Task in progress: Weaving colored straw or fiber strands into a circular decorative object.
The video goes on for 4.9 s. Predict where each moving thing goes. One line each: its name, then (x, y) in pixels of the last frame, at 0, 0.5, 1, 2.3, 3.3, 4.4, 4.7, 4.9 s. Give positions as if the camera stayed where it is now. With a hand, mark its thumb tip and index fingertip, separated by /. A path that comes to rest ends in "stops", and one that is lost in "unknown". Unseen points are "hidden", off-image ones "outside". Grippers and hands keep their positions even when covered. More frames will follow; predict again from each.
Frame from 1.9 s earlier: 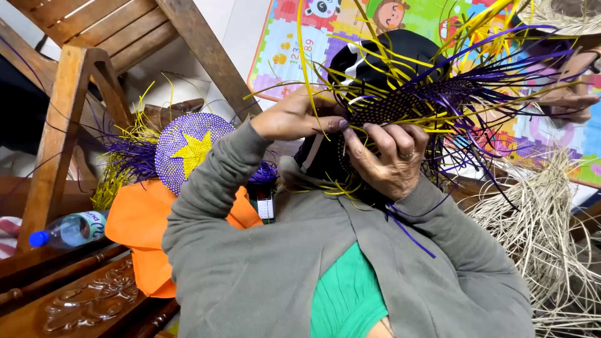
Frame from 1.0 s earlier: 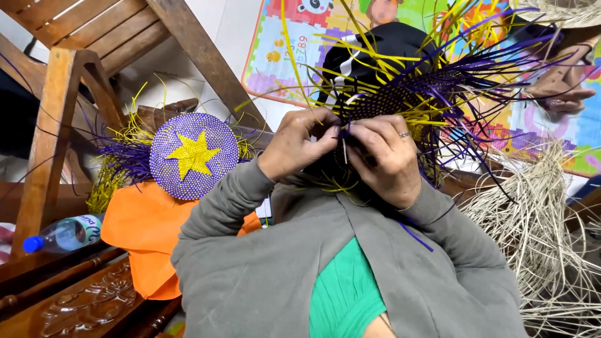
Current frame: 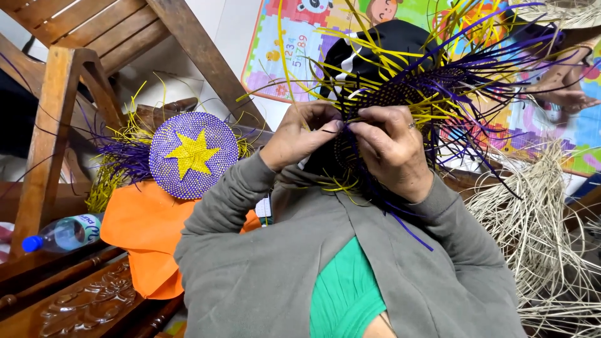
left hand: (337, 126)/(339, 126) (344, 127)/(341, 125) (344, 124)/(343, 119) (346, 126)/(342, 125) (350, 122)/(350, 116) (350, 126)/(347, 118) (351, 126)/(354, 120) (345, 120)/(344, 118)
right hand: (361, 126)/(353, 125) (349, 115)/(349, 114) (353, 117)/(351, 118) (359, 118)/(357, 117) (358, 122)/(354, 117) (362, 127)/(355, 123) (362, 123)/(356, 121) (366, 123)/(365, 122)

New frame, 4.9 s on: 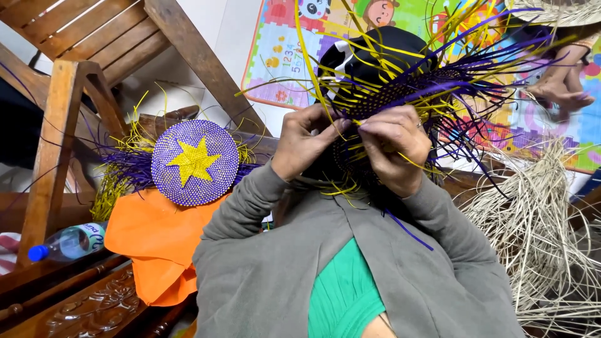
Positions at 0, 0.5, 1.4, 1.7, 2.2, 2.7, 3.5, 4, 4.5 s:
left hand: (341, 123)/(340, 121) (331, 127)/(335, 120) (333, 130)/(342, 128) (340, 136)/(338, 129) (339, 133)/(346, 129) (340, 129)/(346, 128) stops
right hand: (361, 126)/(360, 125) (343, 145)/(351, 140) (346, 144)/(345, 143) (342, 126)/(341, 117) (344, 126)/(338, 125) (343, 145)/(337, 143) (339, 139)/(341, 126) (345, 137)/(342, 127) (353, 147)/(350, 130)

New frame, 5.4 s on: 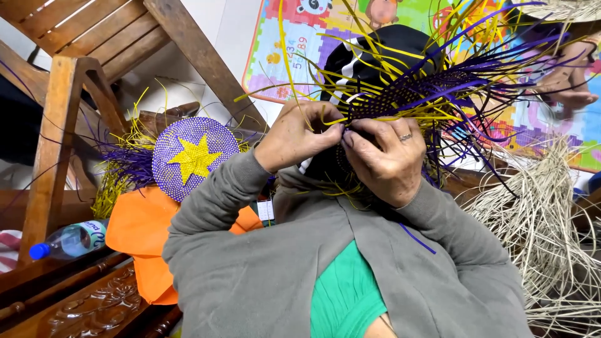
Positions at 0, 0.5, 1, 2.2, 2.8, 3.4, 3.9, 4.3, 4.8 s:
dark purple and yellow straw weaving: (394, 106) (396, 101) (392, 113) (391, 92) (398, 88) stops
left hand: (339, 130)/(336, 129) (341, 128)/(341, 127) (335, 126)/(336, 121) (339, 124)/(341, 124) (340, 129)/(342, 124) (339, 126)/(341, 129) (342, 123)/(342, 128) (342, 123)/(342, 124) (345, 122)/(346, 119)
right hand: (345, 138)/(346, 135) (360, 122)/(361, 125) (450, 132)/(458, 132) (358, 129)/(355, 118) (350, 120)/(347, 111) (353, 117)/(353, 119) (357, 131)/(353, 126) (352, 121)/(357, 120) (351, 122)/(358, 113)

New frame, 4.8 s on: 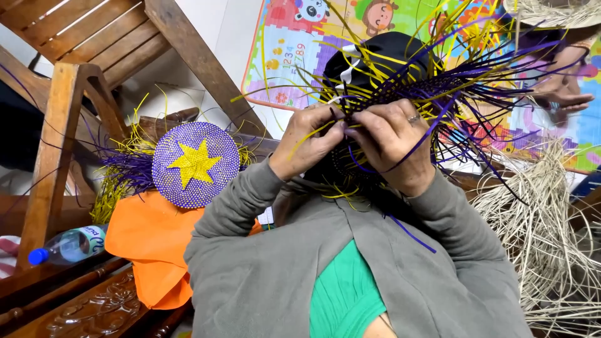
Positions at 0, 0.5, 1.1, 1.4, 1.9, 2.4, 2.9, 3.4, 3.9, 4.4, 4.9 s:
dark purple and yellow straw weaving: (396, 94) (398, 96) (398, 97) (405, 95) (393, 102) (400, 98) (399, 98) (395, 105) (395, 100) (394, 98) (389, 104)
left hand: (345, 125)/(345, 122) (344, 128)/(343, 120) (344, 130)/(344, 126) (348, 133)/(347, 127) (340, 116)/(341, 115) (346, 135)/(343, 129) (345, 123)/(349, 116) (331, 118)/(327, 120) (331, 128)/(336, 130) (337, 134)/(340, 133) (339, 127)/(343, 129)
right hand: (350, 125)/(357, 115) (354, 128)/(353, 120) (355, 129)/(354, 121) (357, 130)/(354, 122) (352, 145)/(354, 149) (354, 132)/(349, 124) (351, 136)/(350, 137) (341, 144)/(355, 129) (337, 140)/(341, 116) (346, 120)/(340, 120) (337, 142)/(334, 139)

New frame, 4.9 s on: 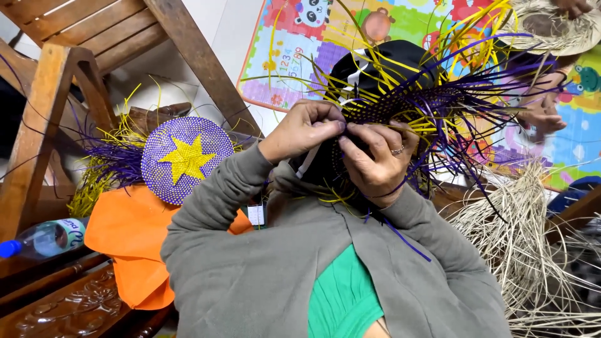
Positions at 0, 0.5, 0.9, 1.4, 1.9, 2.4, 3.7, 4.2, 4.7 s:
dark purple and yellow straw weaving: (393, 110) (390, 111) (413, 118) (432, 122) (400, 117) (396, 109) (398, 97) stops
right hand: (340, 144)/(337, 140) (340, 140)/(343, 129) (356, 144)/(354, 132) (367, 142)/(365, 135) (363, 158)/(360, 151) (347, 134)/(347, 126) (355, 117)/(359, 123) (351, 142)/(345, 123) (353, 115)/(348, 118)

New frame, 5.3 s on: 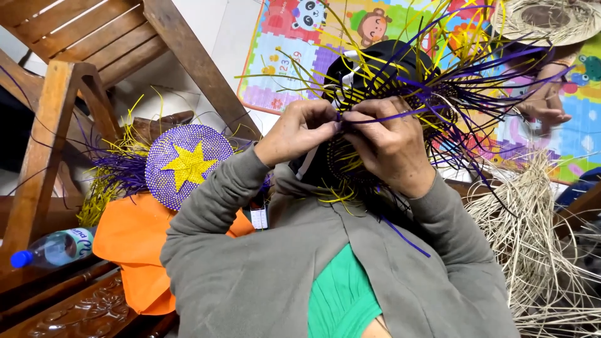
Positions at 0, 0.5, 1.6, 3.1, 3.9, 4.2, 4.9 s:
dark purple and yellow straw weaving: (396, 94) (397, 93) (396, 92) (387, 97) (392, 98) (396, 96) (384, 97)
left hand: (333, 129)/(336, 128) (335, 129)/(338, 128) (338, 132)/(342, 122) (333, 119)/(332, 116) (340, 135)/(338, 126) (339, 137)/(342, 129) (333, 128)/(328, 120)
right hand: (345, 127)/(346, 116) (342, 131)/(348, 119) (350, 120)/(350, 121) (347, 134)/(345, 135) (349, 135)/(351, 129) (348, 137)/(347, 122) (346, 133)/(351, 111)

